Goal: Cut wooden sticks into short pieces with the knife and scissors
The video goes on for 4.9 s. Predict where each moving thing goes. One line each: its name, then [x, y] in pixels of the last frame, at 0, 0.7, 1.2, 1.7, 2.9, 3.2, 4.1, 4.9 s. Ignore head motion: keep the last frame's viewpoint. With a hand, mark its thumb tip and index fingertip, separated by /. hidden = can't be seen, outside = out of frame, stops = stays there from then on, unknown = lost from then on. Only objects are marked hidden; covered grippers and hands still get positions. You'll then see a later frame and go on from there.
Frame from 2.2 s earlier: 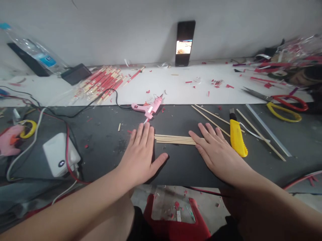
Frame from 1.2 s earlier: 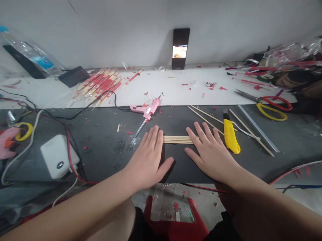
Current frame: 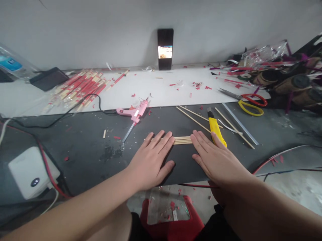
yellow utility knife: [215, 129] [219, 129] [225, 176] [217, 169] [185, 158] stops
right hand: [194, 154]/[189, 137] [216, 136]/[221, 139] [227, 183]/[221, 192] [213, 178]/[216, 158] [189, 176]/[190, 153] [188, 175]/[189, 153] [188, 177]/[189, 153] [186, 175]/[189, 152]

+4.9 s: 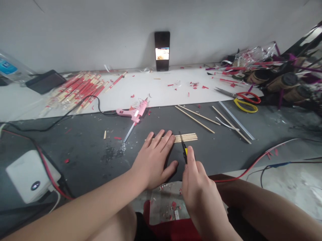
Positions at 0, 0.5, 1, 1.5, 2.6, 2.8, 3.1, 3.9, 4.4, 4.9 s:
right hand: [188, 171]/[190, 148] [188, 170]/[190, 149] [188, 171]/[190, 148] [189, 171]/[189, 148] [190, 174]/[188, 147] [190, 174]/[188, 147] [190, 174]/[188, 147] [196, 181]/[188, 151] [197, 184]/[188, 153] [198, 188]/[189, 155]

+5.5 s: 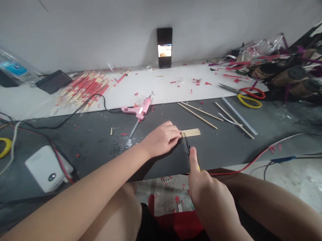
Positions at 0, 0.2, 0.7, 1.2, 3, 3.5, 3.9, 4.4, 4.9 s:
yellow utility knife: [190, 151] [190, 152] [190, 153] [191, 154] [262, 127] [242, 132] [237, 136] [206, 129] [226, 109]
row of wooden sticks: [183, 133] [183, 133] [183, 133] [183, 133] [188, 132] [186, 133] [188, 132] [174, 133] [174, 133]
wooden stick: hidden hidden hidden hidden [184, 127] [174, 125] stops
left hand: [180, 137]/[182, 142] [180, 137]/[182, 142] [180, 137]/[182, 141] [180, 137]/[182, 141] [177, 138]/[179, 141] [181, 136]/[178, 139] [182, 137]/[181, 139] [184, 143]/[182, 146] [190, 145]/[191, 150]
right hand: [203, 182]/[193, 151] [204, 183]/[194, 152] [206, 186]/[194, 154] [206, 187]/[196, 154] [257, 132]/[263, 104] [240, 131]/[234, 126] [230, 138]/[228, 139] [201, 135]/[199, 133] [206, 121]/[203, 124]

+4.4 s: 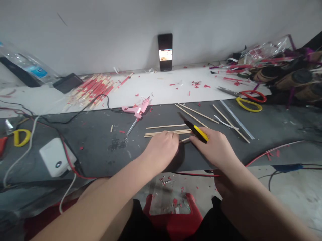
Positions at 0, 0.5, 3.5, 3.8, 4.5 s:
yellow utility knife: [198, 131] [207, 112] [188, 151] stops
wooden stick: [184, 140] [176, 142] [168, 137] stops
left hand: [175, 143]/[174, 146] [174, 144]/[176, 149] [172, 141]/[164, 151] stops
right hand: [192, 136]/[192, 134] [189, 122]/[187, 125] [180, 155]/[194, 162] unknown

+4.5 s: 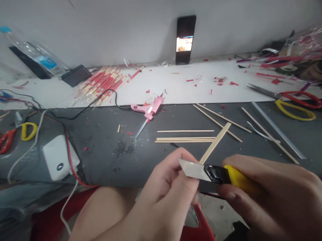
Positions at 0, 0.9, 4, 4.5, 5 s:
yellow utility knife: [225, 175] [231, 181] [248, 194] [260, 146] [260, 154]
wooden stick: [203, 159] [207, 167] [213, 179] [194, 198] [188, 159]
left hand: [209, 168]/[199, 186] [182, 156]/[197, 199] [210, 184]/[202, 216] outside [187, 158]/[186, 185]
right hand: [215, 186]/[246, 203] [219, 193]/[255, 210] [234, 203]/[284, 226] [240, 145]/[259, 160] [247, 159]/[258, 175]

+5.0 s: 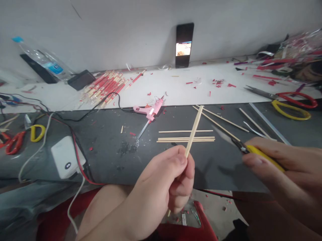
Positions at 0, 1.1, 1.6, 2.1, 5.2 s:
yellow utility knife: [253, 151] [227, 170] [246, 152] [256, 118] [268, 150]
wooden stick: [187, 155] [202, 156] [178, 146] [145, 131] [191, 178]
left hand: [186, 153]/[186, 177] [193, 163]/[203, 181] [180, 149]/[183, 164] [147, 133]/[148, 159] [191, 187]/[187, 212]
right hand: [241, 155]/[252, 170] [219, 180]/[251, 197] [228, 171]/[256, 183] [248, 118]/[260, 122] unknown

